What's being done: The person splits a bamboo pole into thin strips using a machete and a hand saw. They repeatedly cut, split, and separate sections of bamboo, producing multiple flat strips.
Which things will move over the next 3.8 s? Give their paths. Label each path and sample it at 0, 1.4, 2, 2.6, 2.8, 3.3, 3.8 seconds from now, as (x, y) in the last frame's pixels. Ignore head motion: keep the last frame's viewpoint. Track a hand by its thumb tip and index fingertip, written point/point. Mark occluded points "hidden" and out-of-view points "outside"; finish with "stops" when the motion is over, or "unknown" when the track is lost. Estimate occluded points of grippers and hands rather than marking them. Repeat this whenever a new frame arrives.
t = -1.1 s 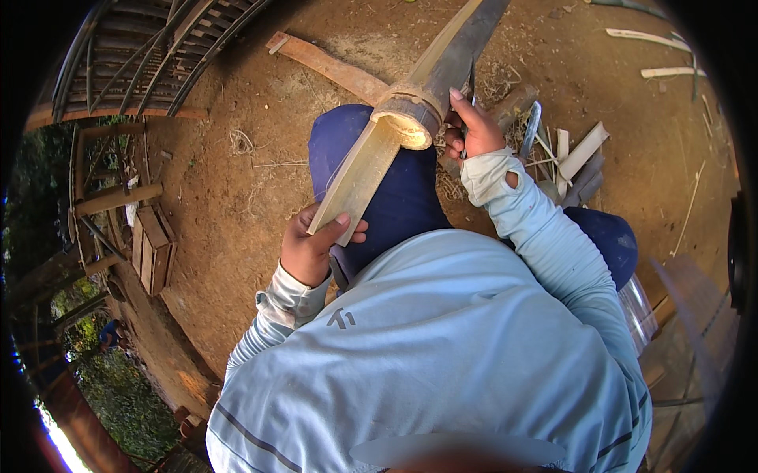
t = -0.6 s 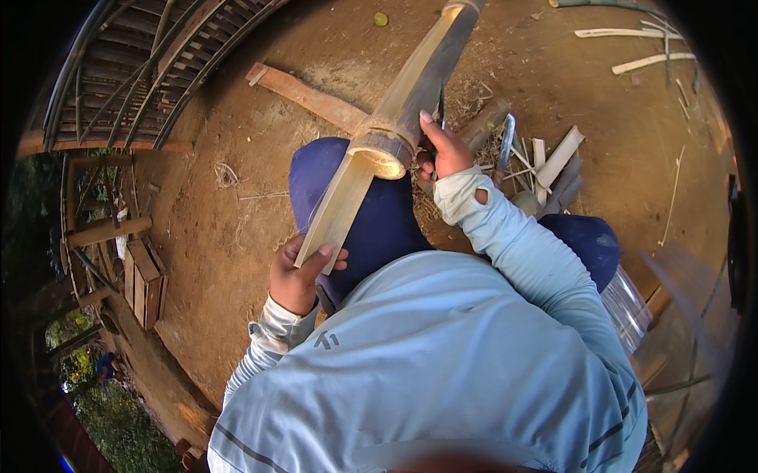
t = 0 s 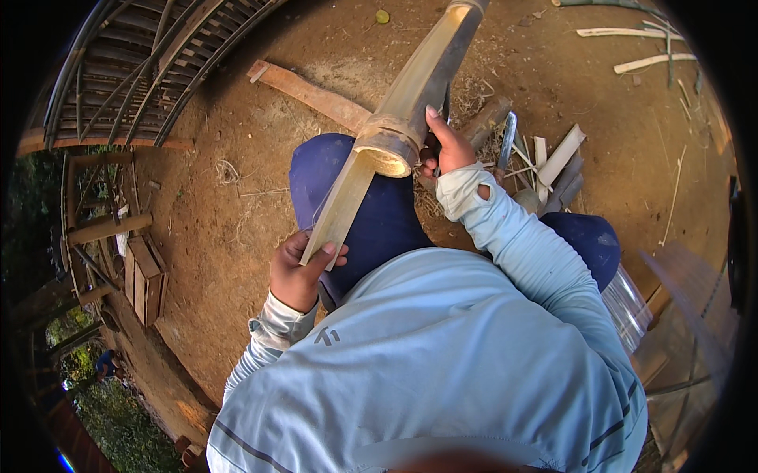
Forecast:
long notched bamboo pole: (415, 95) (438, 80) (446, 72) (457, 40) (476, 40) (511, 61) (508, 55)
small dark-bladed knife: (447, 106) (453, 103) (453, 96) (503, 44) (536, 34) (567, 50) (541, 67)
left hand: (331, 244)/(335, 234) (336, 267)/(324, 231) (365, 243)/(364, 167) (348, 243)/(344, 163) (361, 247)/(357, 156) (376, 253)/(381, 156) (379, 232)/(389, 142)
right hand: (430, 108)/(417, 131) (427, 109)/(428, 103) (427, 103)/(419, 105) (464, 53)/(459, 47) (495, 38)/(489, 30) (530, 49)/(514, 43) (503, 66)/(494, 67)

